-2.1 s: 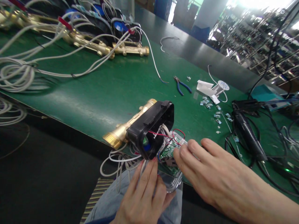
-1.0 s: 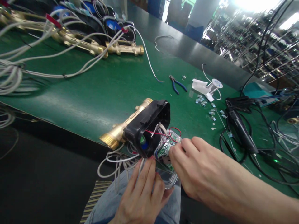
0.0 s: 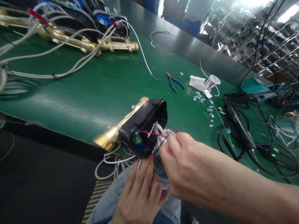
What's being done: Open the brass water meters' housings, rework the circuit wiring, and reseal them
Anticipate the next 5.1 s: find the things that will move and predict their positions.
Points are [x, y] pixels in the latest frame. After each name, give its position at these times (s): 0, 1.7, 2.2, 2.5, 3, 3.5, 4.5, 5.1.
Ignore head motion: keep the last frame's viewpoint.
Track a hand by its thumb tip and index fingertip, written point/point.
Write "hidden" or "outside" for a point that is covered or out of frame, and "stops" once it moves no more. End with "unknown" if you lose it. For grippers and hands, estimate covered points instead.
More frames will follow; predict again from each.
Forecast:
clear meter lid with circuit board: [161, 161] [169, 158] [170, 159] [171, 159] [171, 158] stops
black tweezers: hidden hidden [225, 167] [230, 178] [205, 170] [198, 171] [203, 185] [196, 173]

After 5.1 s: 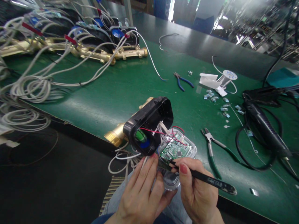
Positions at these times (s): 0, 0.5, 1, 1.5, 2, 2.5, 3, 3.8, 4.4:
clear meter lid with circuit board: [177, 156] [171, 157] [168, 158] [176, 151] [175, 154] [175, 153] [174, 153] [170, 155] [174, 155]
black tweezers: [201, 176] [184, 150] [178, 140] [189, 161] [198, 159] [193, 156] [191, 153] [181, 148] [193, 161]
right hand: [181, 167]/[175, 169] [171, 148]/[168, 155] [167, 143]/[166, 147] [175, 156]/[169, 163] [179, 154]/[173, 159] [177, 152]/[172, 159] [176, 151]/[170, 157] [169, 146]/[166, 153] [179, 156]/[173, 164]

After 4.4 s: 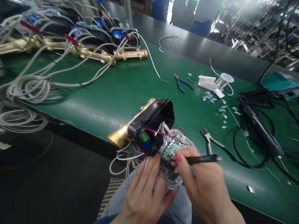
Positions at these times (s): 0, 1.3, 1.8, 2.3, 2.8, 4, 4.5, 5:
brass water meter with black housing: [148, 125] [146, 126] [147, 124] [147, 124] [127, 111] [133, 112] [186, 139] hidden
clear meter lid with circuit board: [176, 154] [181, 154] [180, 152] [175, 97] [109, 64] [100, 85] [139, 147] [159, 113]
black tweezers: [196, 159] [220, 139] [224, 132] [224, 132] [224, 132] [224, 132] hidden hidden
left hand: [175, 185]/[165, 172] [149, 175]/[157, 167] [166, 177]/[171, 173] [143, 67]/[140, 79] [76, 68]/[81, 67] [110, 110]/[114, 108] [146, 103]/[141, 117] [159, 95]/[159, 97]
right hand: [182, 155]/[176, 162] [233, 137]/[219, 131] [216, 147]/[209, 139] [205, 151]/[199, 140] [157, 132]/[153, 128] unknown

